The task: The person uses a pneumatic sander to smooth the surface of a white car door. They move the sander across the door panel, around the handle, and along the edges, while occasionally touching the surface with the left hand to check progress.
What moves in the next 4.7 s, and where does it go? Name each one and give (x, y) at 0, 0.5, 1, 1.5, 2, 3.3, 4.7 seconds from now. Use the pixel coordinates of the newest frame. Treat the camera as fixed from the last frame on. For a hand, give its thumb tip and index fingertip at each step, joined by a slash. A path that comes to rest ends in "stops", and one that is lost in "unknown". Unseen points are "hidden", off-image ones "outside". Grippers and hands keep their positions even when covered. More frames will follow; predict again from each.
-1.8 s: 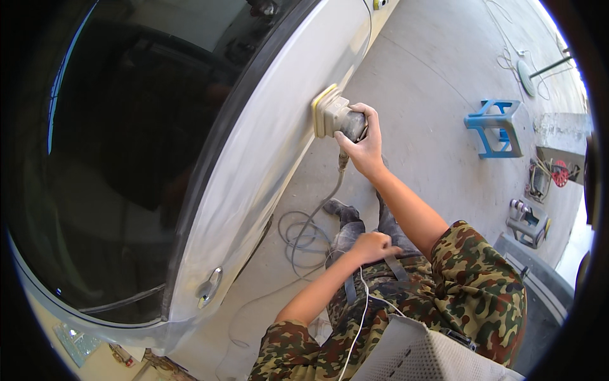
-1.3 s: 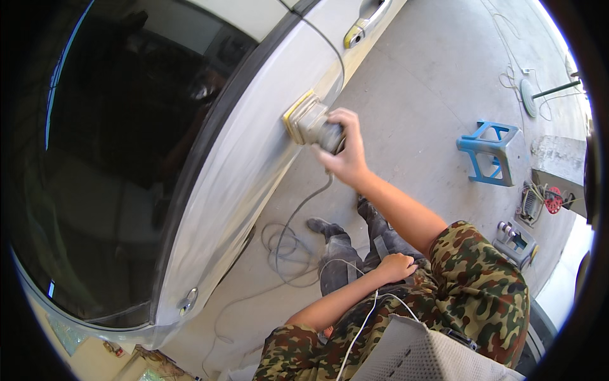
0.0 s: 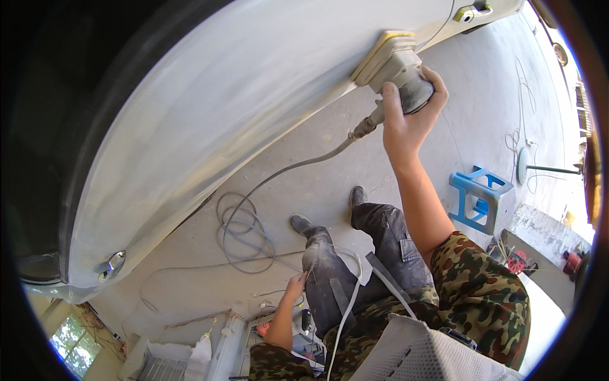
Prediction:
pneumatic sander with yellow pad: (396, 74) (338, 95) (303, 128) (346, 45) outside outside (342, 77)
gray air hose: (238, 211) (243, 220) (284, 228) (277, 161) (332, 219) (362, 209) (306, 189)
left hand: (307, 274)/(306, 280) (303, 271)/(304, 280) (305, 284)/(306, 290) (235, 199)/(232, 197) (127, 192)/(99, 180) (112, 160)/(80, 151) (123, 143)/(94, 134)
right hand: (378, 93)/(414, 73) (322, 132)/(363, 98) (284, 175)/(312, 142) (343, 58)/(362, 37) (326, 3)/outside (369, 16)/outside (339, 90)/(352, 70)

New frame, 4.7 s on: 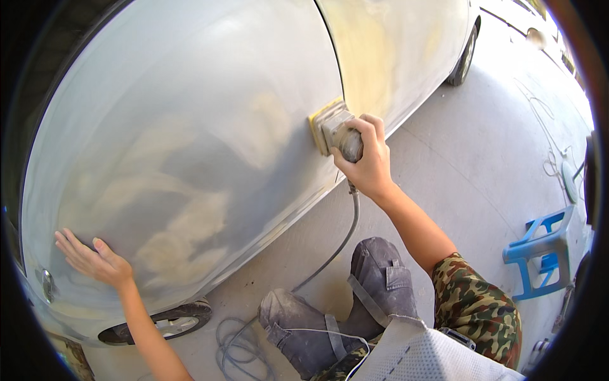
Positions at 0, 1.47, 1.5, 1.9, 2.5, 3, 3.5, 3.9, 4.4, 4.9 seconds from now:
pneumatic sander with yellow pad: (335, 131) (340, 139) (341, 142) (330, 126) (315, 176) (330, 159) (338, 170) (339, 178) (353, 174) (378, 141)
gray air hose: (309, 278) (242, 291) (242, 292) (245, 298) (248, 289) (243, 290) (259, 307) (265, 307) (284, 294) (301, 277)
left hand: (94, 238)/(64, 227) (99, 214)/(70, 205) (98, 213)/(69, 204) (101, 224)/(72, 217) (124, 188)/(92, 180) (107, 184)/(76, 175) (107, 199)/(71, 191) (109, 204)/(73, 197) unknown
right hand: (334, 148)/(347, 120) (336, 152)/(352, 133) (336, 154)/(353, 136) (328, 140)/(345, 119) (313, 182)/(327, 175) (331, 161)/(341, 155) (339, 172)/(348, 167) (347, 177)/(350, 171) (359, 174)/(362, 170) (390, 140)/(384, 138)

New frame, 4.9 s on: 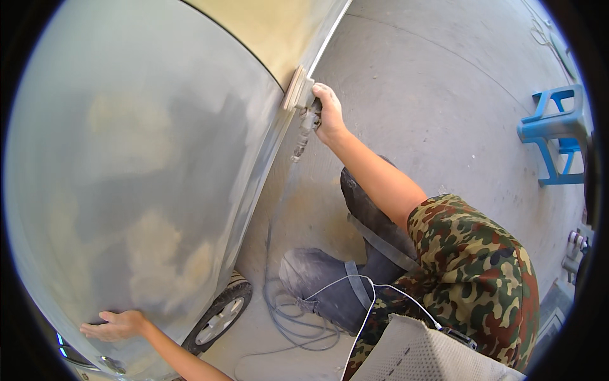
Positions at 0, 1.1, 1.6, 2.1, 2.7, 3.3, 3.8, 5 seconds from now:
pneumatic sander with yellow pad: (303, 95) (283, 136) (290, 122) (263, 148) (279, 95) (276, 159) (280, 103) hidden
gray air hose: (270, 286) (290, 302) (307, 277) (339, 278) (332, 249) (275, 273) (275, 302) (244, 324)
left hand: (99, 312)/(82, 324) (200, 380)/outside outside (198, 335)/(163, 337) (220, 360)/(192, 364) (158, 289)/(128, 287) (154, 325)/(129, 328) (156, 332)/(134, 339)
right hand: (317, 89)/(311, 87) (292, 125)/(285, 124) (296, 113)/(288, 114) (266, 139)/(268, 129) (278, 89)/(282, 90) (276, 163)/(287, 144) (277, 110)/(304, 87) unknown

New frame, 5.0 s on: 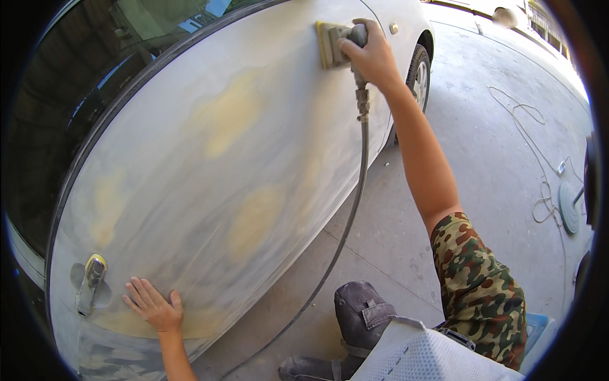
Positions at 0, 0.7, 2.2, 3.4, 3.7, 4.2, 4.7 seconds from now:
pneumatic sander with yellow pad: (339, 44) (347, 26) (382, 28) (241, 150) (273, 137) (307, 112) (307, 152)
gray air hose: (328, 271) (351, 249) (340, 265) (186, 330) (212, 294) (277, 223) (275, 237)
left hand: (170, 290)/(140, 277) (174, 282)/(149, 264) (172, 287)/(146, 271) (164, 258)/(147, 240) (161, 235)/(141, 216) (201, 209)/(180, 185) (219, 215)/(202, 199)
right hand: (344, 43)/(358, 24) (351, 24)/(362, 8) (381, 21)/(391, 19) (244, 159)/(248, 137) (274, 148)/(283, 128) (307, 125)/(318, 106) (304, 161)/(316, 146)

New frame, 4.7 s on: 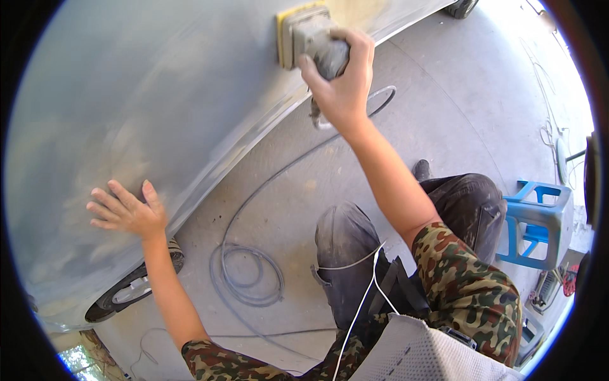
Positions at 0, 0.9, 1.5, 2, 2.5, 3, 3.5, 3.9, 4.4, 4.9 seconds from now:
pneumatic sander with yellow pad: (312, 41) (436, 58) hidden hidden hidden hidden hidden hidden (477, 7) hidden
gray air hose: (228, 243) (419, 243) outside outside hidden outside outside (333, 377) (447, 250) (574, 232)
left hand: (145, 180)/(106, 177) (214, 211)/(173, 192) (325, 288)/(326, 287) (294, 317)/(300, 325) (314, 362)/(315, 355) (320, 378)/(332, 377) unknown
right hand: (304, 60)/(335, 30) (424, 72)/(452, 57) unknown

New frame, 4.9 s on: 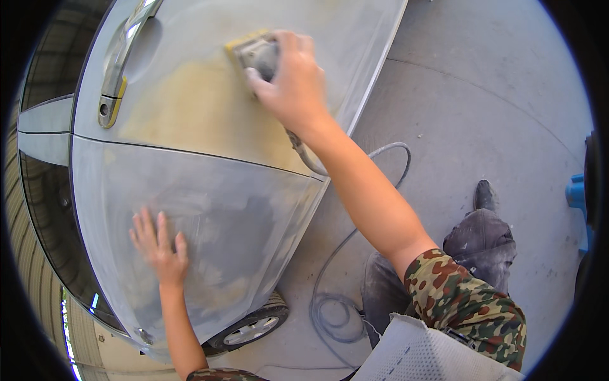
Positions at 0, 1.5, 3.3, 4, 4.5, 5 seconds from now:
pneumatic sander with yellow pad: (256, 59) (330, 119) (318, 175) (343, 133) (318, 169) (332, 144)
gray air hose: (319, 281) (302, 273) (310, 269) (318, 268) (308, 267) (317, 239)
left hand: (175, 235)/(160, 213) (164, 240)/(147, 224) (167, 235)/(150, 220) (162, 227)/(143, 209) (165, 228)/(148, 213) unknown
right hand: (254, 72)/(277, 41) (329, 122)/(348, 112) (318, 175)/(331, 167) (342, 139)/(352, 131) (317, 172)/(330, 162) (330, 148)/(344, 141)

